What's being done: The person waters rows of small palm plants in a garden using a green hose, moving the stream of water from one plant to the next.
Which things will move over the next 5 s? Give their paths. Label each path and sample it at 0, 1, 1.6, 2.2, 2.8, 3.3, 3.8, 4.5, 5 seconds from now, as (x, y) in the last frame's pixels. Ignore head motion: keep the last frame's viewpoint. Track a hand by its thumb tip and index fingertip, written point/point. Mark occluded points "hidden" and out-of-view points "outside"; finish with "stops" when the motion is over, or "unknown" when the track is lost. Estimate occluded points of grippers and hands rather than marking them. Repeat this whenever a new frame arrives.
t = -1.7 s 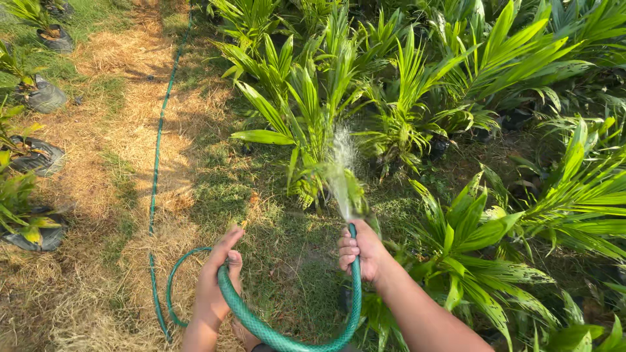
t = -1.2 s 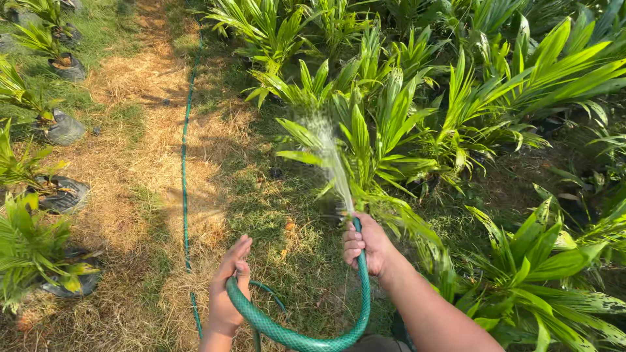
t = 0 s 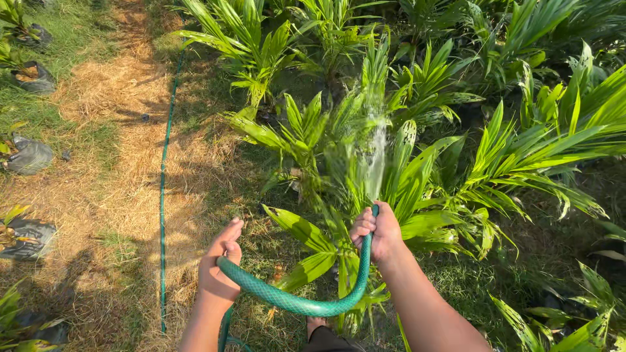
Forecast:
green garden hose: (305, 307) (280, 251) (262, 233) (234, 234) (242, 223) (251, 229) (255, 232) (256, 232) (261, 227)
left hand: (235, 237)/(240, 222) (234, 179)/(242, 166) (227, 164)/(240, 160) (198, 162)/(212, 156) (195, 154)/(209, 148) (199, 161)/(209, 153) (197, 164)/(209, 157) (202, 164)/(212, 157) (210, 161)/(218, 151)
right hand: (374, 202)/(374, 213) (372, 188)/(368, 196) (361, 183)/(356, 190) (299, 161)/(299, 168) (289, 135)/(291, 143) (291, 136)/(294, 145) (292, 144)/(295, 153) (298, 154)/(299, 163) (317, 152)/(316, 161)

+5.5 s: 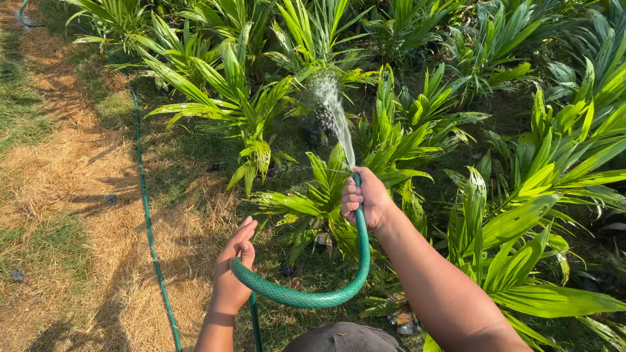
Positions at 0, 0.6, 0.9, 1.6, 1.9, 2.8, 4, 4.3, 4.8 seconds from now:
green garden hose: (313, 300) (320, 306) (324, 300) (329, 322) (334, 338) (346, 350) (273, 340) (269, 315) (332, 255)
left hand: (250, 240)/(253, 221) (258, 240)/(262, 224) (259, 240)/(263, 222) (261, 252)/(263, 236) (264, 259)/(264, 239) (279, 261)/(280, 244) (260, 263)/(269, 241) (240, 239)/(245, 222) (241, 227)/(251, 221)
right hand: (354, 169)/(356, 182) (363, 169)/(365, 184) (366, 154)/(368, 169) (363, 179)/(368, 194) (362, 185)/(366, 200) (369, 205)/(373, 219) (322, 208)/(331, 220) (312, 203)/(320, 214) (297, 191)/(304, 201)

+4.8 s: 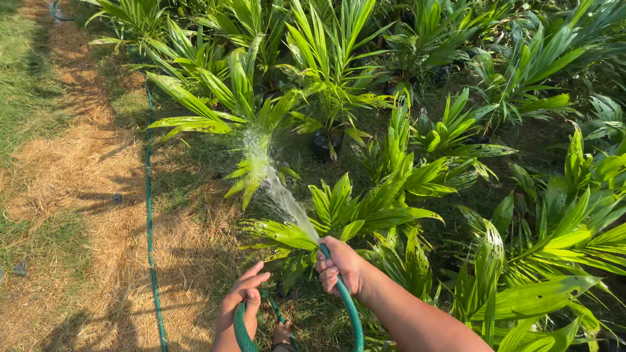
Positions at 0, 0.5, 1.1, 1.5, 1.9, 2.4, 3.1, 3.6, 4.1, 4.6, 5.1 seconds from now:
green garden hose: (354, 328) (364, 333) (288, 338) (277, 327) (297, 327) (323, 332) outside outside outside outside outside
left hand: (256, 286)/(266, 275) (279, 259)/(287, 261) (287, 244)/(297, 245) (292, 252)/(302, 255) (287, 247)/(296, 246) (305, 252)/(312, 249) (373, 279)/(380, 277) (332, 299)/(341, 298) (320, 343)/(331, 339) outside outside
right hand: (319, 242)/(326, 257) (361, 225)/(362, 239) (401, 292)/(394, 301) (390, 263)/(384, 276) (390, 241)/(386, 253) (399, 236)/(398, 250) (492, 311)/(489, 326) (448, 327)/(439, 341) (439, 335)/outside outside outside

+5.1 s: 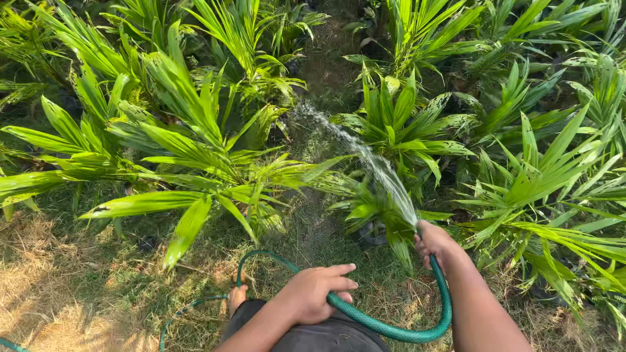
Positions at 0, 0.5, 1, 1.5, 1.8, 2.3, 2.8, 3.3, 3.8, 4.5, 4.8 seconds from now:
green garden hose: (403, 334) (395, 328) (381, 316) (379, 321) (362, 333) (312, 345) (266, 345) (212, 289) (207, 240) (339, 184) (345, 222)
left hand: (331, 305)/(353, 289) (339, 286)/(349, 262) (329, 263)/(334, 243) (327, 276)/(330, 254) (290, 289)/(293, 264) (217, 325)/(212, 303) (139, 324)/(153, 292) (122, 257)/(141, 240) (126, 215)/(145, 209) (250, 211)/(257, 203) (274, 184)/(273, 170)
right hand: (418, 224)/(418, 240) (423, 237)/(423, 249) (410, 235)/(412, 245) (414, 237)/(416, 246) (377, 224)/(383, 237) (314, 196)/(321, 210) (261, 186)/(267, 203) (242, 158)/(245, 171) (249, 117)/(248, 129) (283, 132)/(293, 143) (306, 146)/(317, 154)

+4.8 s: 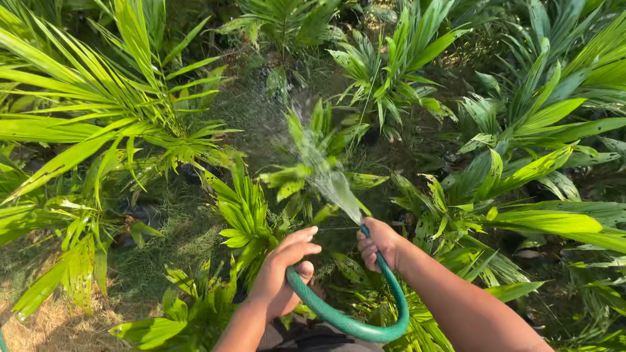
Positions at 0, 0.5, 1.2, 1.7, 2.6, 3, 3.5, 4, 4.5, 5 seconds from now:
green garden hose: (364, 331) (302, 318) (318, 285) (330, 282) (321, 271) (307, 265) (303, 270) (306, 270) (318, 254) (309, 244)
left hand: (311, 263)/(316, 249) (268, 245)/(274, 237) (287, 218)/(294, 218) (296, 222)/(300, 220) (287, 205)/(291, 203) (274, 186)/(277, 182) (276, 191)/(280, 190) (276, 188)/(281, 189) (282, 166)/(289, 160) (268, 165)/(273, 159)
right hand: (360, 223)/(367, 237) (334, 240)/(336, 252) (326, 224)/(329, 232) (326, 224)/(331, 231) (323, 218)/(330, 224) (330, 219)/(332, 226) (326, 217)/(330, 224) (329, 213)/(333, 221) (329, 150)/(334, 163) (326, 133)/(327, 146)

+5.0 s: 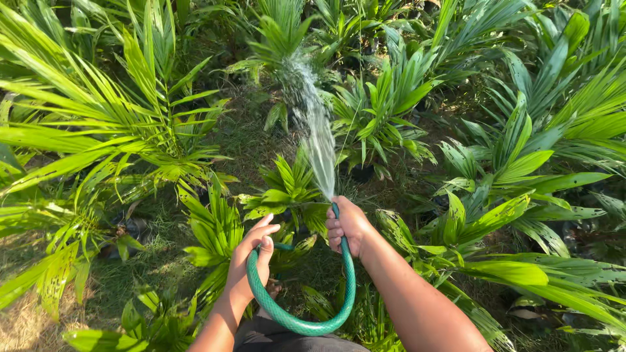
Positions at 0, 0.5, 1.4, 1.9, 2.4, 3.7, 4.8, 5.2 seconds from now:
green garden hose: (308, 329) (291, 292) (280, 291) (325, 322) (288, 297) (269, 275) (256, 273) (270, 280)
left hand: (271, 237)/(276, 227) (265, 207)/(273, 199) (254, 209)/(264, 200) (279, 248)/(283, 232) (227, 212)/(191, 188) (226, 192)/(226, 168) (245, 197)/(255, 180) (280, 202)/(292, 189)
right hand: (333, 199)/(334, 215) (326, 185)/(325, 199) (324, 176)/(322, 191) (349, 197)/(349, 212) (322, 195)/(321, 210) (301, 188)/(300, 202) (319, 213)/(316, 226) (342, 232)/(336, 244)

